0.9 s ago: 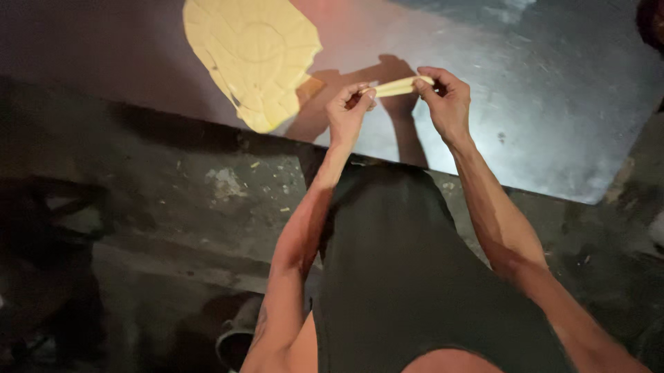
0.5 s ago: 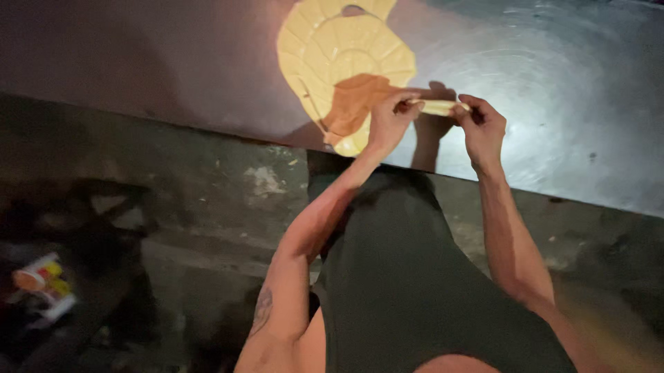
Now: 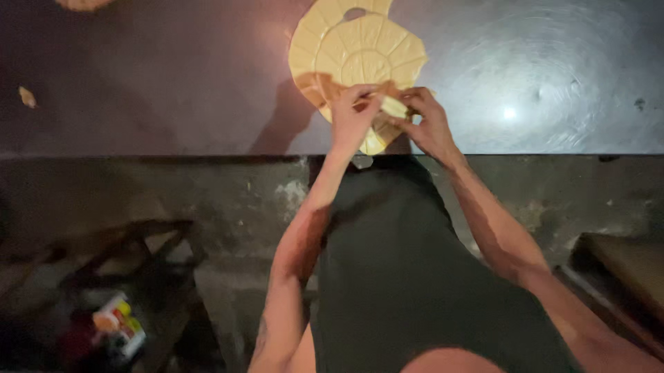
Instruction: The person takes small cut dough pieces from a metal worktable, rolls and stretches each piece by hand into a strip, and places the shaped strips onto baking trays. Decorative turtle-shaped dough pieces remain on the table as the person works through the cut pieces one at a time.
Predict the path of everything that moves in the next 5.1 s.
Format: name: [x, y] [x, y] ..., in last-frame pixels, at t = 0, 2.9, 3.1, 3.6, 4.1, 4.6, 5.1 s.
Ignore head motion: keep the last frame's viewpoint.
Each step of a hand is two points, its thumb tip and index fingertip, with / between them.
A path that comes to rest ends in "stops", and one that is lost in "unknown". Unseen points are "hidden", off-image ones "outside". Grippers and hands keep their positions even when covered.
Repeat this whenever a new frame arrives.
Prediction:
small dough piece rolled into a strip: hidden hidden [265, 68] [188, 58] [195, 81] [182, 50] [181, 63]
left hand: [380, 96]/[377, 88] [245, 83]/[241, 72] [245, 64]/[256, 56] [164, 23]/[199, 53] [169, 35]/[191, 67] [170, 57]/[170, 32] [206, 92]/[197, 58]
right hand: [391, 118]/[398, 97] outside [276, 65]/[278, 53] [193, 63]/[199, 56] [198, 24]/[213, 63] [202, 76]/[200, 48] [212, 81]/[202, 57]

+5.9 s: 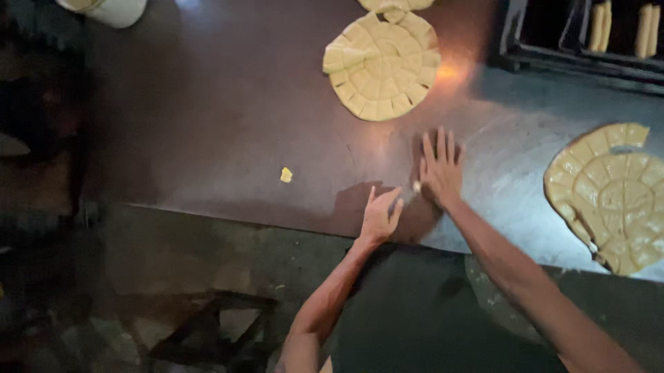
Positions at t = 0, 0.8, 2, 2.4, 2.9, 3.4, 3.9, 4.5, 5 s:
small dough piece rolled into a strip: hidden hidden outside [446, 167] [441, 183] [481, 190] [477, 200] [457, 197] [459, 169]
left hand: [400, 202]/[400, 190] [408, 209]/[404, 188] [405, 187]/[406, 178] [433, 148]/[439, 164] [427, 151]/[429, 182] [446, 194]/[451, 183] [459, 225]/[473, 200] [422, 212]/[423, 194] [415, 194]/[417, 185]
right hand: [420, 161]/[425, 134] [410, 206]/[419, 184] outside [450, 170]/[453, 162] [458, 154]/[443, 182] [462, 216]/[477, 195] [488, 214]/[488, 197] [459, 171]/[481, 143] [460, 146]/[488, 119]

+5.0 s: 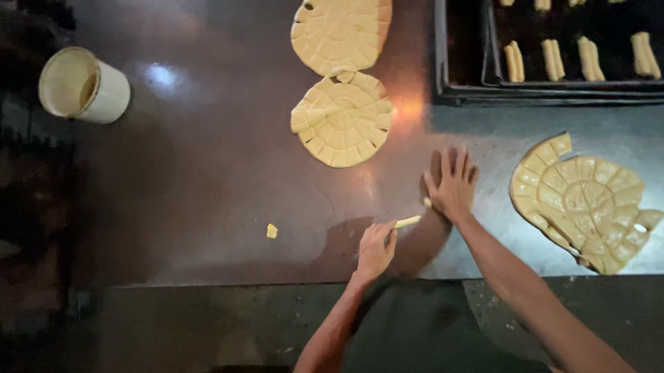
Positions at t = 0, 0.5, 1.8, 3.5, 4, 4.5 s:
small dough piece rolled into a strip: [404, 223] [404, 223] [410, 249] hidden hidden hidden
small dough piece rolled into a strip: [430, 202] [445, 232] [412, 254] hidden hidden hidden
left hand: [394, 232]/[394, 223] [435, 238]/[438, 223] [398, 259]/[392, 242] [374, 230]/[362, 234] [367, 232]/[354, 241] [370, 227]/[361, 237]
right hand: [425, 181]/[444, 155] [447, 241]/[453, 223] [429, 256]/[426, 240] unknown

